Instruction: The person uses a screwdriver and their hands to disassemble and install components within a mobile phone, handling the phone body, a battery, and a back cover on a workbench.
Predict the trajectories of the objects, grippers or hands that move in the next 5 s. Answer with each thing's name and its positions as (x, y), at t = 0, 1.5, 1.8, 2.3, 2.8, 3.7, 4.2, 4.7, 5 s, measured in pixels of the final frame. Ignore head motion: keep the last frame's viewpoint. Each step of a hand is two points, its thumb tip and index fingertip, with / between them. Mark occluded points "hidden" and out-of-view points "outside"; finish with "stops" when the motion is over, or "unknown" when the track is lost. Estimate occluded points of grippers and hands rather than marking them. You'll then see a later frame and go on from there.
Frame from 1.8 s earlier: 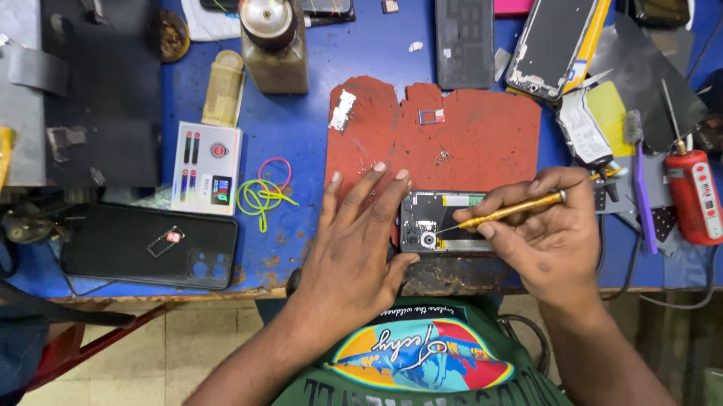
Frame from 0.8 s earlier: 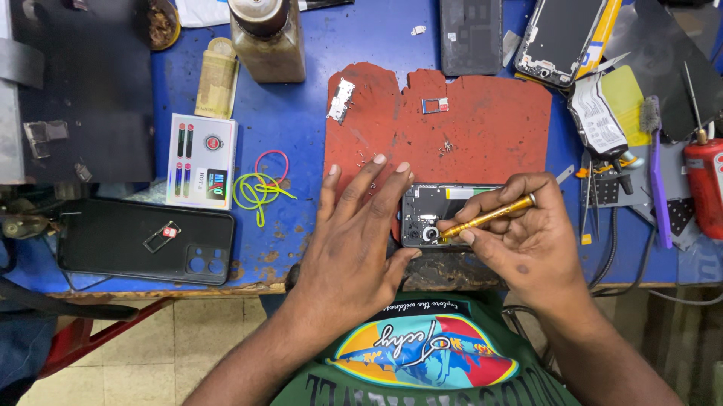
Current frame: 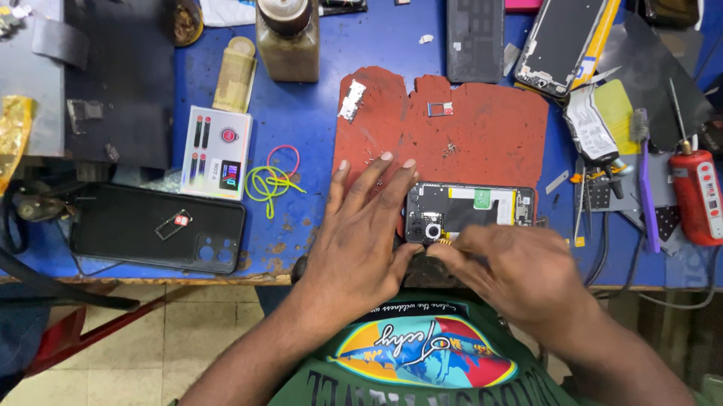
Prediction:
gold precision screwdriver: (454, 240) (515, 154) (518, 177) (497, 195) (493, 205) (448, 215) (442, 212) (435, 209) (438, 205)
opened phone body with exposed battery: (469, 212) (469, 212) (469, 212) (455, 216) (452, 219) (431, 221) (431, 221) (428, 218) (420, 223)
left hand: (415, 252)/(407, 167) (419, 251)/(414, 169) (418, 251)/(410, 165) (415, 232)/(407, 193) (403, 224)/(400, 211) (393, 221)/(399, 208) (393, 220)/(396, 210) (396, 226)/(394, 215) (387, 228)/(383, 219)
right hand: (439, 258)/(458, 244) (492, 165)/(534, 144) (490, 186)/(541, 167) (476, 204)/(525, 185) (471, 214)/(521, 195) (440, 221)/(453, 206) (438, 227)/(437, 212) (426, 222)/(440, 203) (421, 222)/(435, 194)

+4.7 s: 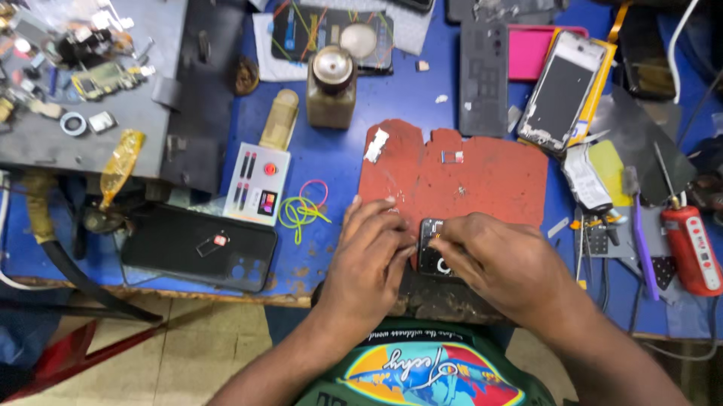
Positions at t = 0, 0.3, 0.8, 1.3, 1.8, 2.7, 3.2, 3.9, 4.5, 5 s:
gold precision screwdriver: (443, 238) (445, 236) (471, 250) (466, 258) (480, 257) (472, 262) (458, 259) (459, 259) (514, 218) (521, 185)
opened phone body with exposed battery: (436, 248) (428, 252) (456, 245) (471, 245) (470, 244) (468, 243) (470, 240) (481, 241) (478, 258) (488, 262)
left hand: (408, 252)/(406, 242) (400, 254)/(397, 244) (410, 256)/(404, 246) (408, 258)/(408, 246) (425, 285)/(429, 211) (426, 279)/(427, 208) (424, 282)/(426, 209) (425, 282)/(430, 211) (428, 278)/(423, 213) (432, 258)/(432, 243)
right hand: (434, 250)/(447, 233) (430, 250)/(443, 226) (452, 263)/(484, 238) (440, 260)/(479, 244) (464, 261)/(495, 249) (457, 268)/(484, 251) (445, 266)/(457, 251) (441, 267)/(465, 242) (486, 228)/(509, 204) (502, 194)/(535, 170)

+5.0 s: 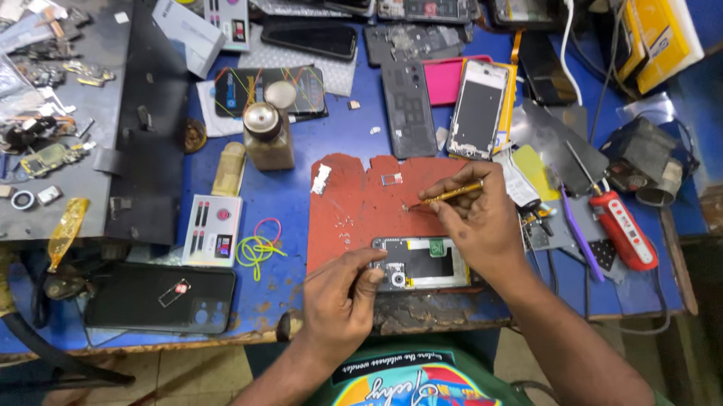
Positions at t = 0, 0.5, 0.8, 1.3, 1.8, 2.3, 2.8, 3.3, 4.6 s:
gold precision screwdriver: (451, 194) (464, 237) (452, 243) (448, 246) (449, 249) (512, 229) (532, 229) (506, 224) (480, 214)
opened phone body with exposed battery: (425, 263) (417, 262) (414, 260) (414, 260) (416, 264) (421, 260) (428, 254) (423, 246) (421, 265)
left hand: (380, 269)/(377, 255) (394, 268)/(386, 242) (393, 265)/(386, 256) (390, 265)/(385, 259) (388, 269)/(388, 255) (381, 270)/(384, 258) (377, 265)/(380, 258) (422, 292)/(422, 278) (415, 287)/(407, 286)
right hand: (438, 205)/(457, 180) (448, 249)/(483, 221) (436, 257)/(470, 228) (433, 260)/(466, 231) (433, 263)/(465, 237) (488, 238)/(529, 215) (512, 237)/(557, 220) (486, 229)/(515, 212) (467, 225)/(481, 200)

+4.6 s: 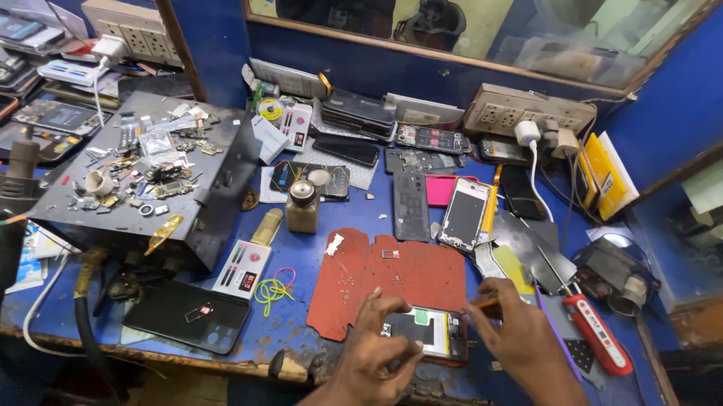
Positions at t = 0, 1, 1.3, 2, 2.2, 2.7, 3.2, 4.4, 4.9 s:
gold precision screwdriver: (483, 302) (493, 326) (476, 345) (465, 350) (467, 347) (541, 325) (497, 329) (445, 324) (482, 286)
opened phone body with exposed battery: (424, 333) (424, 336) (422, 336) (421, 336) (425, 327) (437, 322) (422, 311) (404, 309) (405, 310)
left hand: (417, 355)/(410, 352) (413, 352)/(414, 344) (417, 354)/(410, 345) (413, 355)/(406, 349) (419, 352)/(415, 343) (430, 351)/(441, 294) (411, 342)/(422, 293) (404, 344)/(418, 316) (404, 349)/(418, 319)
right hand: (472, 311)/(485, 290) (480, 333)/(503, 309) (460, 352)/(486, 331) (449, 350)/(473, 335) (454, 356)/(474, 336) (520, 329)/(562, 314) (481, 336)/(507, 317) (452, 331)/(456, 316) (462, 289)/(484, 271)

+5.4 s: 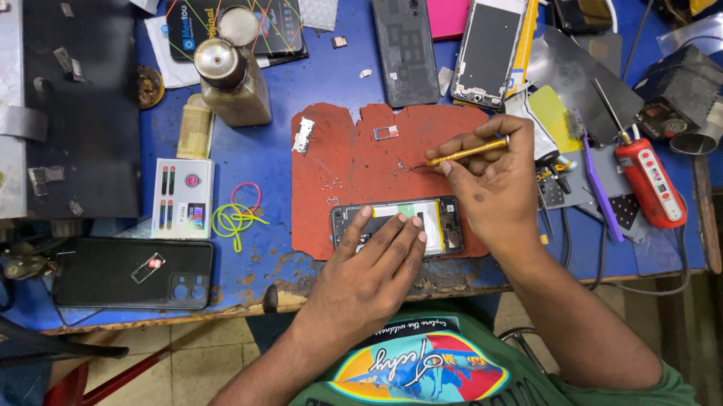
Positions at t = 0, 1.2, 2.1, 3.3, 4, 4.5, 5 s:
gold precision screwdriver: (465, 152) (506, 234) hidden (488, 175) (511, 200) (508, 200) (486, 229)
left hand: (403, 277)/(416, 236) (399, 267)/(413, 230) (398, 275)/(414, 235) (402, 278)/(414, 239) (403, 268)/(416, 234) (402, 268)/(415, 234) (414, 268)/(411, 242)
right hand: (448, 164)/(480, 135) (480, 236)/(521, 223) (466, 236)/(493, 226) (464, 189)/(504, 158) (492, 207)/(529, 187) (489, 207)/(526, 187) (469, 242)/(510, 220)

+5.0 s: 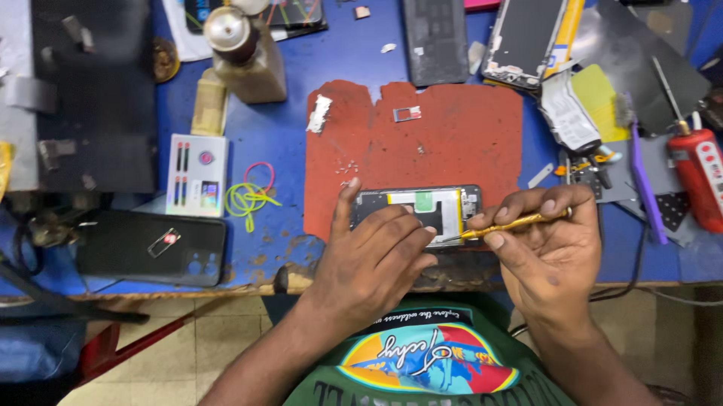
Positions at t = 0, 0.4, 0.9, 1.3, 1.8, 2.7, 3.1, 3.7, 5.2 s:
gold precision screwdriver: (512, 224) (505, 238) (492, 254) (534, 220) (516, 212) (502, 205) (511, 201) (489, 129) (554, 226)
left hand: (428, 260)/(427, 234) (425, 254)/(420, 245) (424, 253)/(420, 242) (416, 260)/(428, 228) (416, 261)/(427, 230) (414, 263)/(426, 234) (414, 261)/(426, 232) (410, 256)/(421, 226) (430, 257)/(420, 216)
right hand: (491, 237)/(539, 216) (486, 249)/(537, 229) (469, 263)/(521, 247) (512, 223)/(558, 208) (496, 212)/(535, 198) (477, 216)/(509, 189) (481, 208)/(508, 186) (466, 142)/(501, 112) (522, 234)/(588, 221)

